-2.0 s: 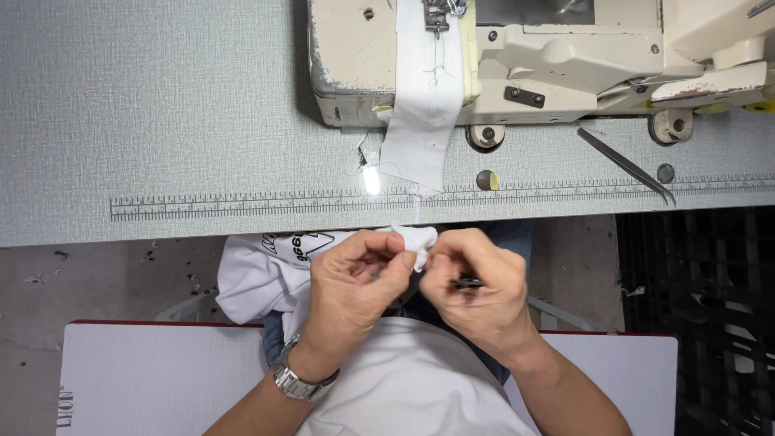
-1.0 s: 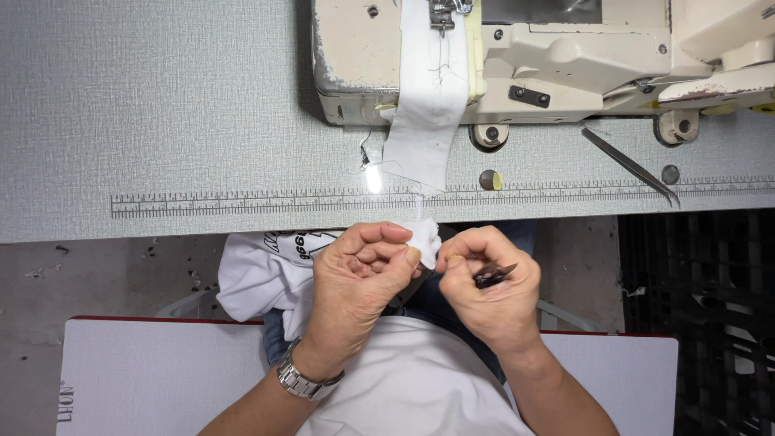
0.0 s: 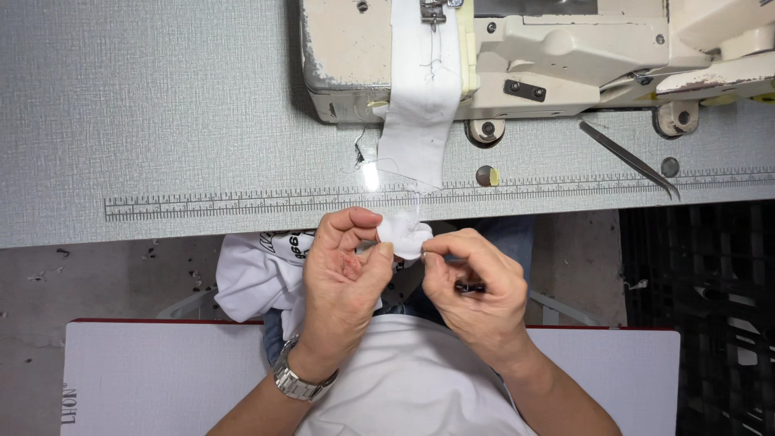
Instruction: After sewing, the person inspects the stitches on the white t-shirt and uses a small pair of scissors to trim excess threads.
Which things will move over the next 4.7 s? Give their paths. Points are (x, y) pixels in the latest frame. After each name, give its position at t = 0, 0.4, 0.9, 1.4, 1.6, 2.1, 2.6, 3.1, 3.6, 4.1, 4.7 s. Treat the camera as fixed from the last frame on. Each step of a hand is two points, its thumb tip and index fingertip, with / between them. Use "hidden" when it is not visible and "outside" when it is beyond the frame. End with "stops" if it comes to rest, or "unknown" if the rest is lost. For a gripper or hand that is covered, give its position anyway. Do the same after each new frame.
white t-shirt with black print: (297, 266) (297, 268) (290, 263) (300, 268) (311, 270) (309, 264) (311, 263) (315, 261) (315, 260) (317, 261) (306, 262)
small blue-handled thread scissors: (470, 287) (459, 286) (451, 240) (461, 242) (458, 226) (501, 264) (478, 287) (482, 284) (509, 270) (484, 278) (474, 248)
left hand: (389, 248)/(376, 222) (392, 260)/(383, 239) (392, 277)/(369, 244) (411, 272)/(412, 266) (410, 276)/(418, 273) (408, 255)/(423, 263) (418, 259)/(438, 262) (420, 266)/(435, 238) (417, 271)/(435, 250) (416, 270)/(432, 238) (394, 236)/(414, 240)
right hand: (429, 254)/(428, 251) (431, 263)/(432, 266) (405, 251)/(407, 249) (413, 242)/(413, 248) (416, 236)/(418, 251) (458, 233)/(457, 230) (455, 247)/(454, 252) (440, 256)/(444, 247) (459, 255)/(461, 265) (441, 251)/(452, 254) (464, 260)/(458, 249)

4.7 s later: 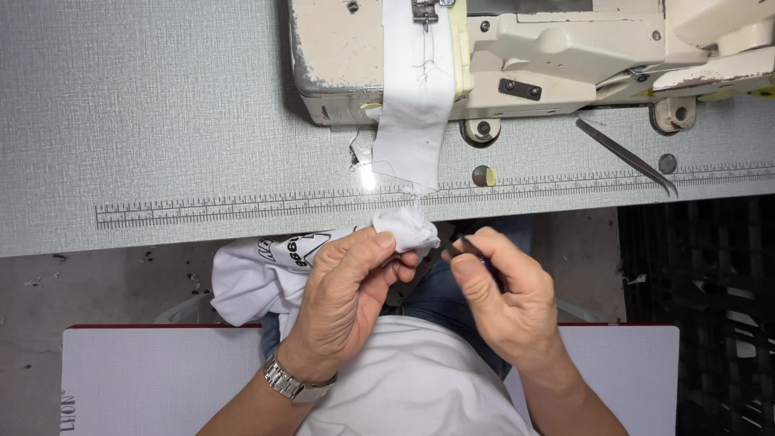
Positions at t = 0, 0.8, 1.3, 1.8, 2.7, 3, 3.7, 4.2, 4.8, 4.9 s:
white t-shirt with black print: (300, 269) (305, 267) (305, 270) (307, 269) (309, 268) (307, 267) (313, 265) (306, 263) (378, 292) (381, 291)
small blue-handled thread scissors: (470, 251) (448, 257) (444, 263) (447, 266) (459, 284) (484, 282) (488, 263) (440, 282) (498, 235) (495, 232)
left hand: (389, 241)/(410, 244) (395, 245)/(409, 262) (401, 258)/(409, 280) (404, 261)/(394, 297) (416, 263)/(400, 295) (402, 251)/(406, 279) (407, 263)/(421, 272) (400, 256)/(422, 237) (406, 254)/(409, 263) (403, 248)/(414, 261)
right hand: (460, 264)/(454, 252) (435, 263)/(431, 250) (423, 269)/(429, 259) (426, 271)/(435, 280) (438, 252)/(439, 261) (443, 258)/(442, 253) (444, 254)/(453, 271) (419, 267)/(439, 230) (464, 240)/(454, 254) (458, 239)/(449, 248)

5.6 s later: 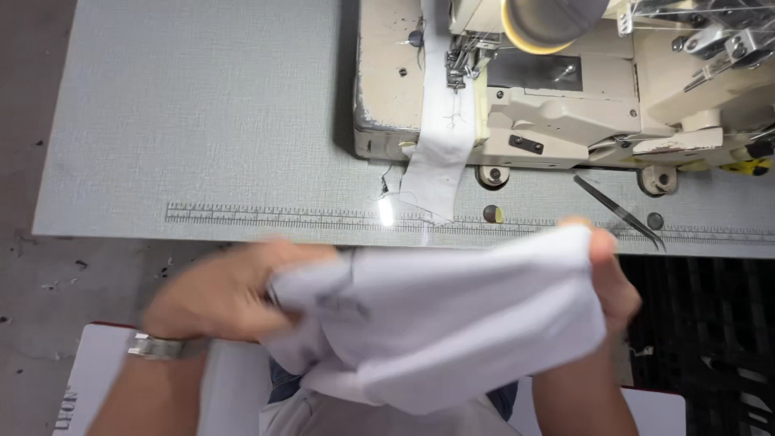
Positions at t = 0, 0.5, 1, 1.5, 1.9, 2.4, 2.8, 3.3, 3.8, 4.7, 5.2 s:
white t-shirt with black print: (430, 321) (368, 259) (291, 286) (245, 223) (254, 226) (255, 226) (250, 229) (253, 234) (253, 231) (297, 267) (287, 255)
small blue-handled thread scissors: hidden hidden (481, 234) (449, 206) (450, 204) (450, 208) (445, 215) (446, 215) (438, 217) (471, 219) (468, 209)
left hand: (298, 321)/(339, 312) (336, 309)/(293, 274) (136, 257)/(170, 274) (334, 203)/(356, 191) (372, 240)/(363, 185) (345, 224)/(349, 195) (387, 206)/(393, 210) (387, 213)/(391, 220) (388, 208)/(392, 225) (325, 223)/(329, 208) (221, 209)/(197, 195)
right hand: (604, 244)/(569, 261) (468, 216)/(416, 203) (430, 220)/(416, 201) (419, 205)/(418, 225) (415, 203)/(420, 224) (410, 226)/(414, 226) (398, 229)/(404, 225) (405, 235)/(414, 235) (396, 238)/(404, 239) (429, 219)/(435, 232) (429, 223)/(435, 230)

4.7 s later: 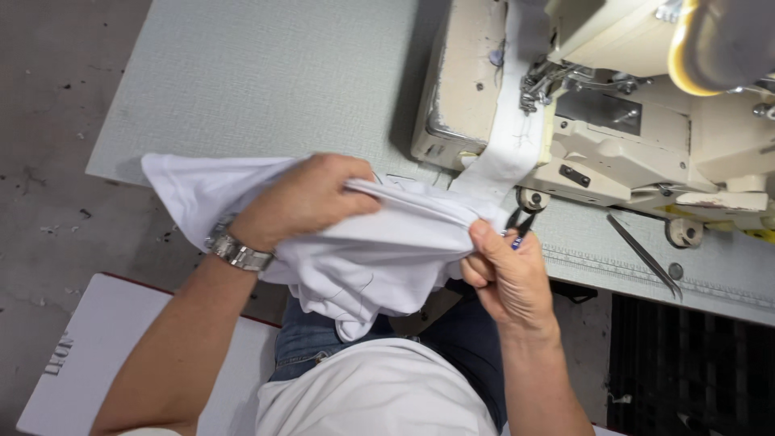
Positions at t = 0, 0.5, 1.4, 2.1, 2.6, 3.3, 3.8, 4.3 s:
white t-shirt with black print: (339, 248) (329, 235) (338, 226) (336, 265) (390, 288) (401, 290) (405, 296) (420, 287)
small blue-handled thread scissors: (518, 230) (514, 221) (482, 222) (490, 252) (498, 258) (505, 261) (511, 257) (513, 256)
left hand: (374, 210)/(377, 197) (272, 179)/(251, 161) (318, 159)/(300, 127) (449, 250)/(448, 242) (445, 230)/(427, 255) (452, 233)/(434, 262) (455, 238)/(431, 268) (454, 233)/(442, 217)
right hand: (476, 224)/(480, 237) (471, 227)/(477, 236) (448, 225)/(458, 233) (454, 262)/(455, 264) (455, 273)/(459, 272) (456, 267)/(465, 266) (475, 249)/(467, 270) (475, 250)/(465, 261)

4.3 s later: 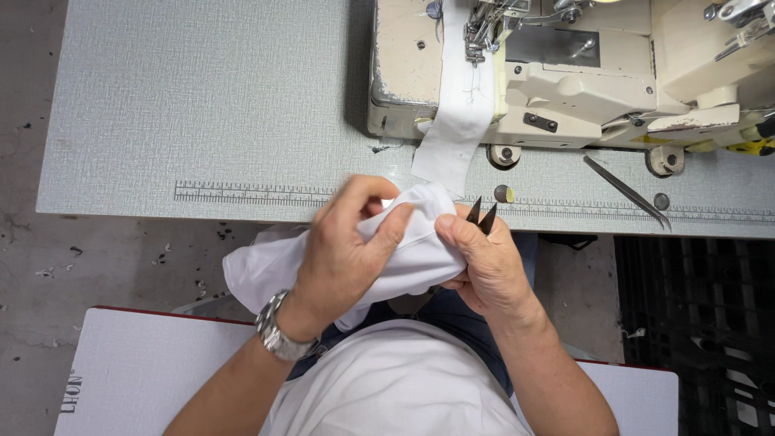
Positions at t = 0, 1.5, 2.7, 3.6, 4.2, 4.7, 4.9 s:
white t-shirt with black print: (387, 269) (378, 265) (378, 261) (397, 262) (398, 264) (393, 243) (393, 271)
small blue-handled thread scissors: (480, 219) (452, 274) (494, 245) (458, 273) (503, 245) (466, 284) (481, 244)
left hand: (409, 208)/(395, 193) (377, 230)/(404, 226) (374, 226)/(393, 225) (393, 247)/(380, 204) (397, 251)/(421, 248) (423, 265)/(426, 255) (403, 244)/(405, 239)
right hand: (441, 220)/(433, 233) (426, 252)/(425, 256) (495, 232)/(472, 229) (425, 266)/(420, 249) (465, 250)/(462, 262) (421, 269)/(422, 274) (477, 255)/(467, 224)

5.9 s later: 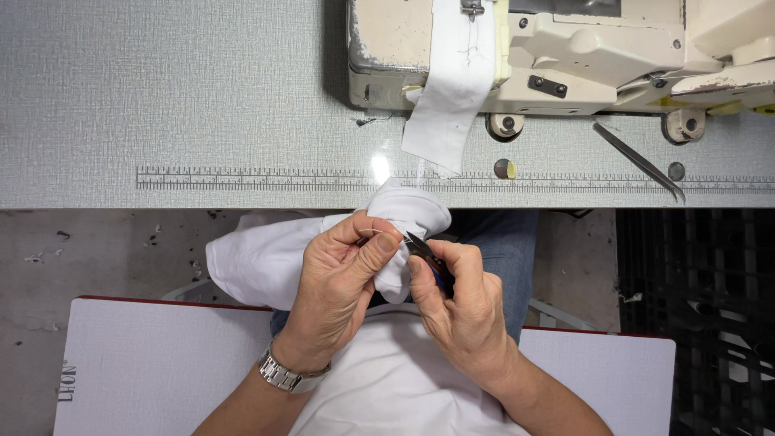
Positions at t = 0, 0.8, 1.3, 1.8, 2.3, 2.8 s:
white t-shirt with black print: (387, 266) (383, 258) (383, 255) (385, 254) (379, 251) (379, 252)
small blue-handled thread scissors: (432, 262) (461, 248) (484, 247) (478, 251) (450, 258) (440, 253)
left hand: (391, 239)/(396, 234) (389, 233)/(395, 230) (379, 227)/(378, 210) (377, 230)/(380, 207) (368, 224)/(368, 199) (369, 227)/(370, 204)
right hand: (414, 269)/(433, 249) (444, 249)/(461, 230) (451, 224)/(451, 224) (448, 230)/(443, 231) (427, 258)/(435, 229) (416, 255)/(426, 236)

